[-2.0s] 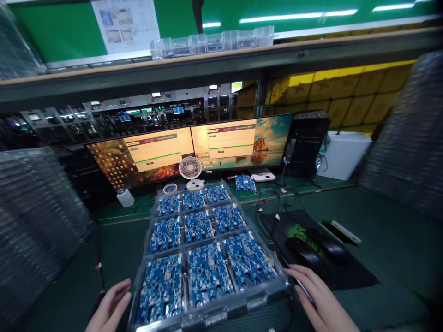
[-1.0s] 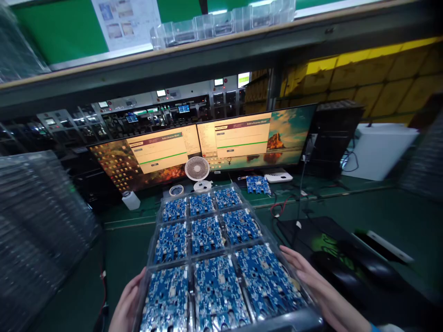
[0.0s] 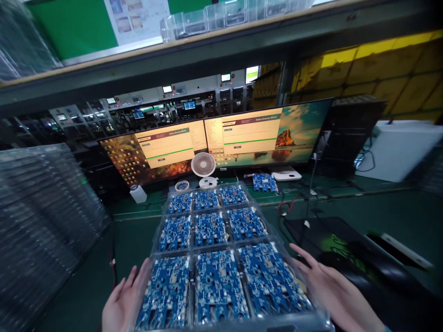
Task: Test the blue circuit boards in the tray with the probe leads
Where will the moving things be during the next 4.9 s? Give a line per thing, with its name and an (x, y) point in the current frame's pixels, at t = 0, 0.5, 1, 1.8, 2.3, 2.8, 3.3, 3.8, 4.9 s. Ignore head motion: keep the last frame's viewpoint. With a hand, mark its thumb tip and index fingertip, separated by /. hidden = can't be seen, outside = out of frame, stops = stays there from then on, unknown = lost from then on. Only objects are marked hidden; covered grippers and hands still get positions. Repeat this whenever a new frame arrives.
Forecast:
clear plastic tray of blue circuit boards: (213, 243) (212, 244) (213, 243) (219, 240) (218, 243) (222, 242) (214, 246) (214, 251) (222, 195)
left hand: (131, 279)/(137, 263) (128, 273)/(137, 260) (136, 269)/(145, 255) (159, 248)/(156, 238) (158, 237)/(167, 233) (167, 245)/(171, 237) (157, 248)/(157, 242) outside (191, 214)/(190, 202)
right hand: (315, 255)/(291, 244) (303, 265)/(285, 254) (303, 261)/(290, 261) (359, 267)/(314, 257) (316, 310)/(313, 289) (302, 309)/(321, 299) outside/(304, 318) outside unknown

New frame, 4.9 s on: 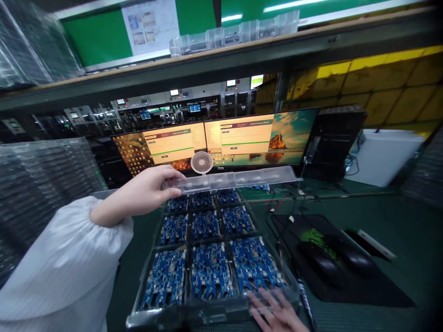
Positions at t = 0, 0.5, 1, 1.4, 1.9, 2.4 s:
clear plastic tray of blue circuit boards: (211, 183) (212, 182) (212, 191) (210, 197) (206, 206) (205, 216)
clear plastic tray of blue circuit boards: hidden hidden hidden (206, 240) (207, 255) (209, 274)
left hand: (184, 190)/(185, 184) (184, 190)/(184, 182) (183, 197)/(186, 188) (182, 208)/(186, 198) (183, 227)/(188, 215) (183, 252)/(192, 240)

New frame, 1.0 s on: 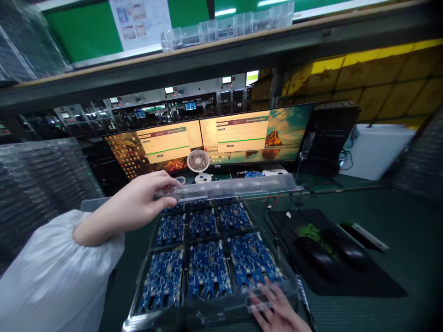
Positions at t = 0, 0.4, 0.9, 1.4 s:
clear plastic tray of blue circuit boards: (208, 190) (206, 197) (202, 206) (201, 216)
clear plastic tray of blue circuit boards: hidden (204, 240) (205, 255) (207, 275)
left hand: (178, 198)/(180, 188) (177, 209)/(181, 199) (178, 229)/(184, 216) (179, 254)/(188, 242)

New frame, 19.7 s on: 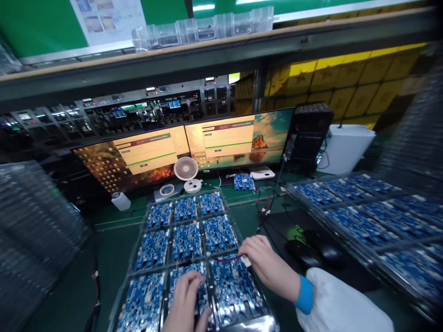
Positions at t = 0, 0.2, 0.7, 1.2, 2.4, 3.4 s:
red and black lead with white connector: (239, 255) (228, 255) (220, 222) (218, 218) (216, 232) (225, 211)
dark probe lead with yellow tip: (255, 236) (247, 231) (213, 228) (211, 230) (211, 221) (197, 200)
left hand: (202, 291)/(205, 265) (210, 271)/(216, 250) (196, 239)/(198, 243) (204, 238)/(204, 243) (192, 231)/(197, 234) (188, 207)/(191, 205)
right hand: (249, 253)/(239, 257) (233, 251)/(227, 257) (213, 237)/(204, 236) (202, 258)/(192, 255) (234, 214)/(230, 201) (238, 211)/(235, 211)

